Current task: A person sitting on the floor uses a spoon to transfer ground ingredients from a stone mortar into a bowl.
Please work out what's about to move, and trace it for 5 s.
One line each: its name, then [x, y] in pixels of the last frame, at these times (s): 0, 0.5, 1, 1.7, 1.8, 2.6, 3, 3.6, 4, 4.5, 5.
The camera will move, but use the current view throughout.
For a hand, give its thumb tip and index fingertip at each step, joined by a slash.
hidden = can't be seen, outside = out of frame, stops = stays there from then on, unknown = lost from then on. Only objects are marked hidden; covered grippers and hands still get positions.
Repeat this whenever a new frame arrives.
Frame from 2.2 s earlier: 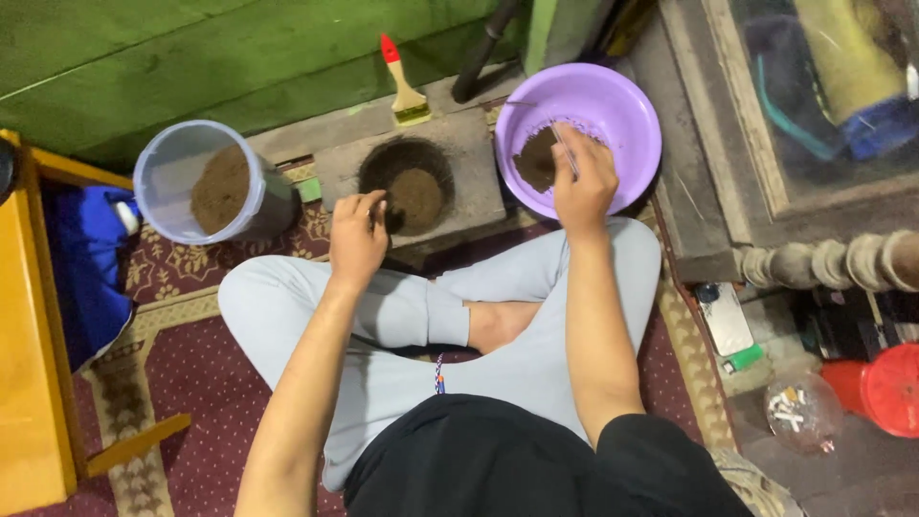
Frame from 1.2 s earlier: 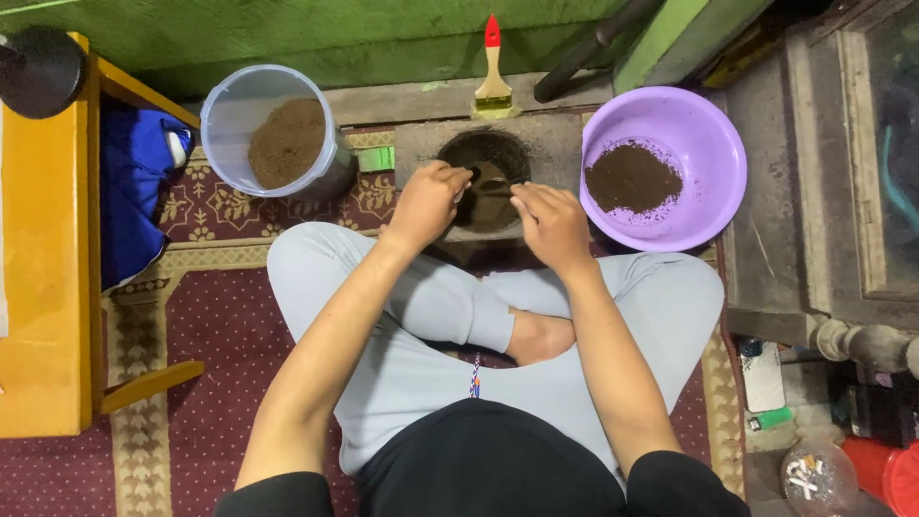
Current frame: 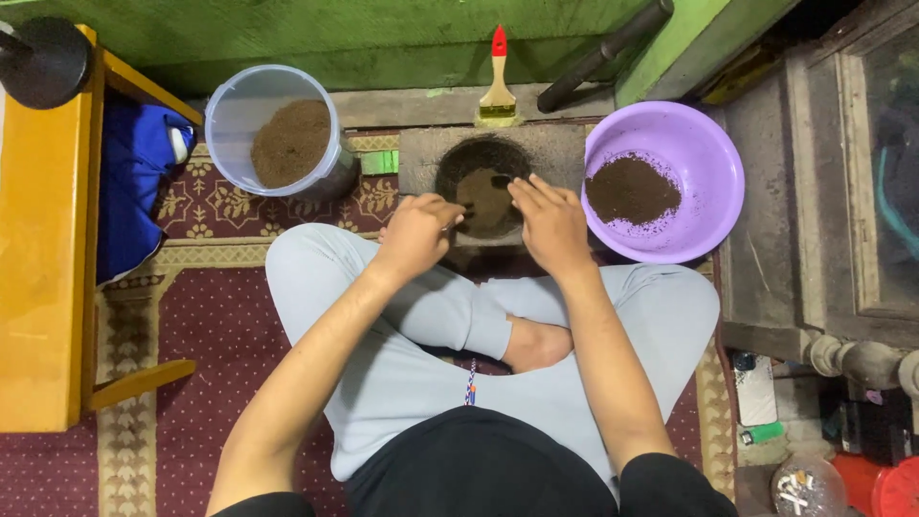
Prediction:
metal spoon: [511, 181] [522, 195] [503, 197] [479, 219] [477, 211] [477, 216] [501, 193] [495, 198] [493, 198] [503, 208] [517, 221]
metal spoon: [459, 215] [463, 207] [457, 197] [440, 193] [442, 193] [444, 201] [449, 210] [460, 214] [461, 212] [453, 210] [451, 199]
left hand: [440, 233]/[460, 212] [451, 221]/[464, 204] [450, 199]/[454, 190] [444, 192]/[446, 174] [444, 191]/[447, 174] [444, 194]/[447, 185] [448, 203]/[454, 197] [451, 214]/[457, 211] [453, 214]/[458, 210] [449, 208]/[455, 203] [452, 195]/[453, 189]
right hand: [522, 205]/[512, 186] [529, 208]/[525, 189] [521, 213]/[515, 199] [514, 233]/[497, 220] [512, 218]/[497, 201] [498, 226]/[484, 215] [520, 197]/[513, 186] [527, 214]/[514, 202] [525, 212]/[521, 205] [525, 214]/[517, 209] [524, 213]/[517, 214]

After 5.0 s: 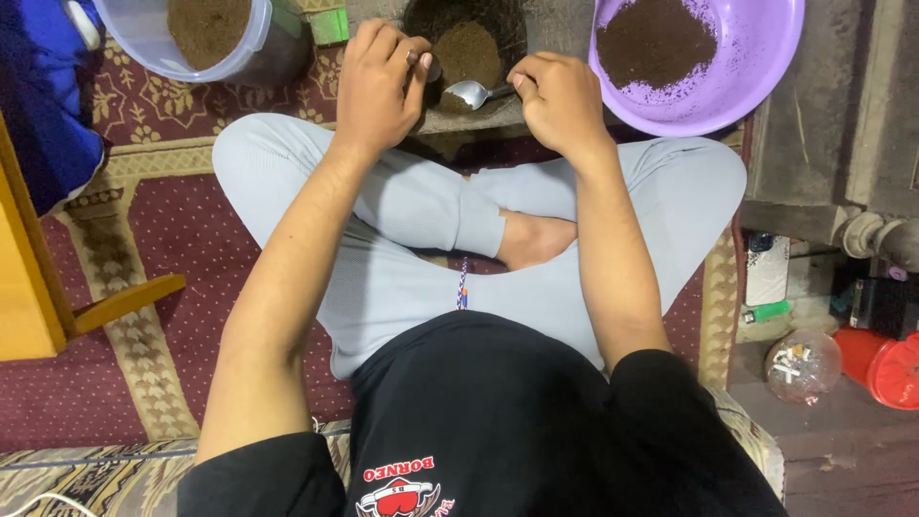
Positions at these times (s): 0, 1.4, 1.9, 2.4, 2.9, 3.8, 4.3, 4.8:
metal spoon: [495, 92] [543, 68] [479, 98] [499, 86] [499, 86] [499, 86] [482, 68] [465, 71]
metal spoon: [424, 65] [408, 58] [421, 69] [440, 82] hidden hidden [442, 70] [415, 25]
left hand: [425, 58]/[426, 48] [420, 59]/[417, 49] [421, 70]/[426, 40] [405, 75]/[411, 61] [489, 11]/outside [498, 27]/outside [441, 101]/[428, 99] [413, 19]/outside
right hand: [523, 80]/[514, 82] [580, 43]/[571, 13] [546, 78]/[545, 20] [534, 57]/[531, 54] [498, 4]/outside outside [535, 20]/outside [506, 32]/[501, 19]

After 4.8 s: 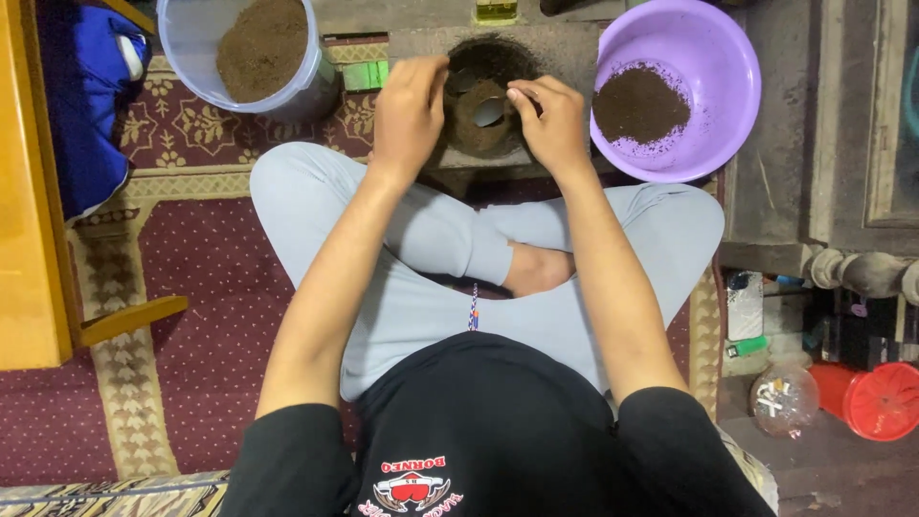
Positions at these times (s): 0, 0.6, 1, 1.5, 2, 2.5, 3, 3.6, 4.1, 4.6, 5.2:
metal spoon: [507, 103] [498, 63] [508, 72] [506, 61] [515, 57] [515, 59] [521, 73] [519, 64] [528, 94] [523, 67] [537, 69]
metal spoon: [442, 83] [459, 109] [451, 113] [460, 111] [460, 103] [462, 103] [462, 109] [454, 108] [461, 99] [455, 97] [456, 105]
left hand: [443, 78]/[444, 59] [451, 112]/[456, 102] [445, 105]/[454, 84] [447, 121]/[458, 102] [446, 114]/[458, 96] [446, 115]/[461, 94] [451, 112]/[459, 103] [448, 106]/[454, 99] [446, 114]/[461, 89] [441, 107]/[457, 87] [440, 116]/[457, 92]
right hand: [514, 94]/[510, 84] [510, 82]/[499, 65] [522, 82]/[517, 79] [521, 87]/[502, 71] [522, 82]/[508, 66] [524, 84]/[507, 69] [517, 79]/[515, 76] [516, 80]/[508, 67] [530, 81]/[523, 80] [521, 86]/[512, 70] [531, 74]/[528, 66]

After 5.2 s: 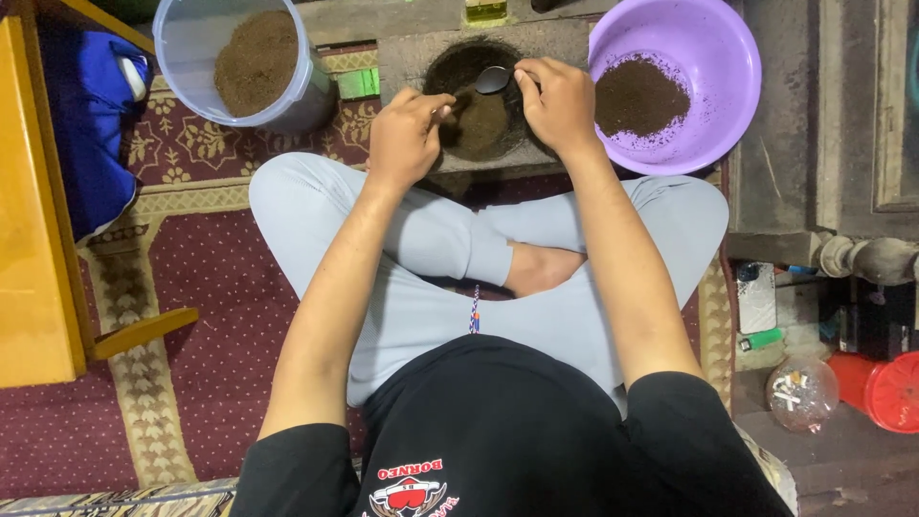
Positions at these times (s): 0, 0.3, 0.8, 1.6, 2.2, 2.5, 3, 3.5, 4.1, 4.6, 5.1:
metal spoon: [514, 75] [509, 86] [511, 70] [511, 76] [507, 79] [498, 79] [490, 110] [498, 79] [493, 115] [495, 107] [499, 95]
left hand: [432, 121]/[448, 96] [436, 118]/[451, 94] [433, 122]/[449, 101] [439, 112]/[445, 102] [441, 114]/[448, 102] [434, 113]/[446, 98] [434, 126]/[454, 96] [441, 118]/[452, 112] [440, 114]/[447, 105] [439, 112]/[444, 107] [440, 120]/[445, 116]
right hand: [523, 73]/[519, 66] [521, 86]/[515, 82] [523, 73]/[517, 61] [520, 78]/[514, 71] [516, 78]/[510, 79] [507, 91]/[500, 82] [500, 108]/[504, 110] [505, 96]/[491, 83] [502, 120]/[500, 119] [506, 109]/[504, 110] [507, 100]/[503, 99]

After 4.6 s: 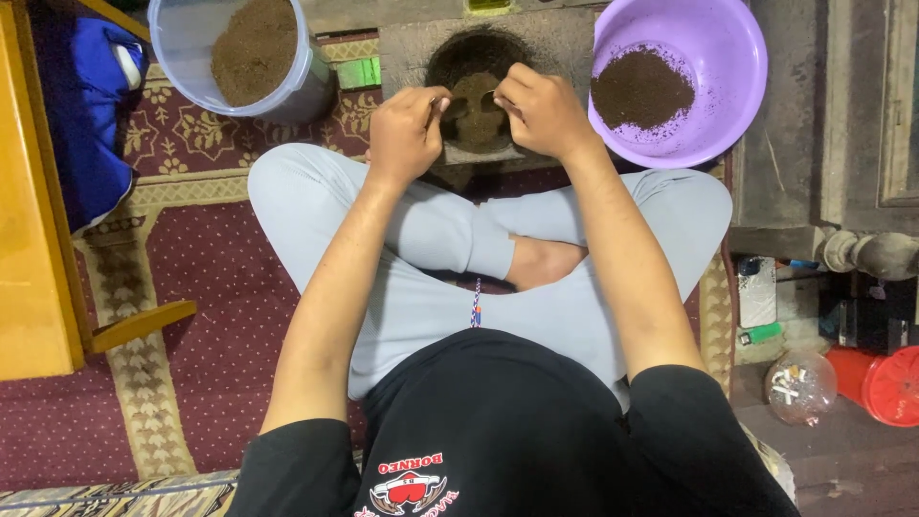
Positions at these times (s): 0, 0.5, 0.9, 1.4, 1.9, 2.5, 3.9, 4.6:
metal spoon: [497, 96] [500, 84] [501, 105] [505, 83] [499, 103] [499, 101] [490, 92] [472, 103]
left hand: [439, 101]/[445, 96] [440, 110]/[446, 105] [443, 103]/[452, 86] [448, 118]/[456, 110] [446, 113]/[459, 97] [446, 103]/[452, 94] [442, 104]/[445, 101] [433, 91]/[438, 81]
right hand: [507, 98]/[506, 99] [508, 89]/[505, 89] [510, 105]/[506, 103] [512, 82]/[512, 83] [506, 101]/[506, 101] [506, 97]/[509, 102] [498, 98]/[492, 93] [493, 119]/[471, 106]

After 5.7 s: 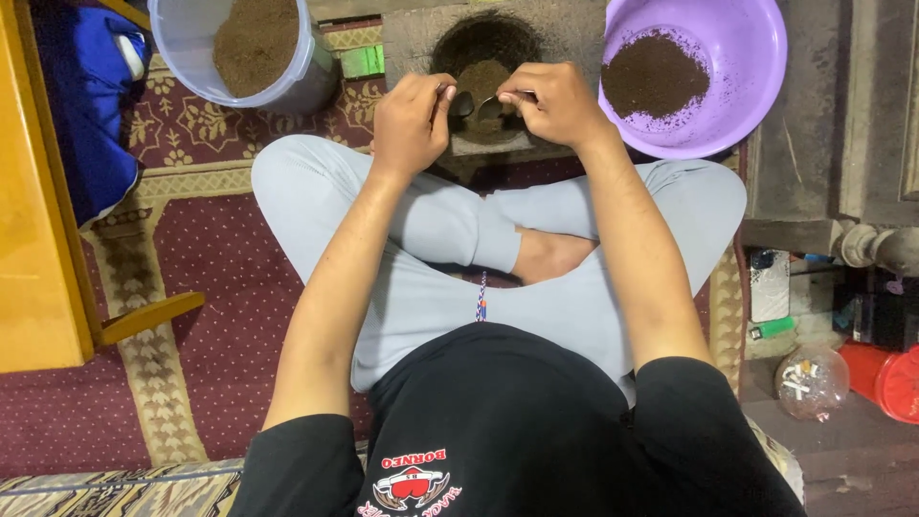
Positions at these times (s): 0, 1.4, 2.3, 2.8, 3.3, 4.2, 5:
metal spoon: [500, 99] [519, 70] [518, 88] [519, 99] [514, 107] [511, 114] [628, 47]
metal spoon: [451, 101] [462, 103] [459, 106] [457, 106] [455, 100] [451, 97] [443, 84]
right hand: [511, 99]/[502, 95] [540, 58]/[544, 54] [545, 79]/[540, 78] [544, 85]/[537, 85] [540, 97]/[534, 89] [525, 100]/[533, 94] [646, 48]/[661, 46]

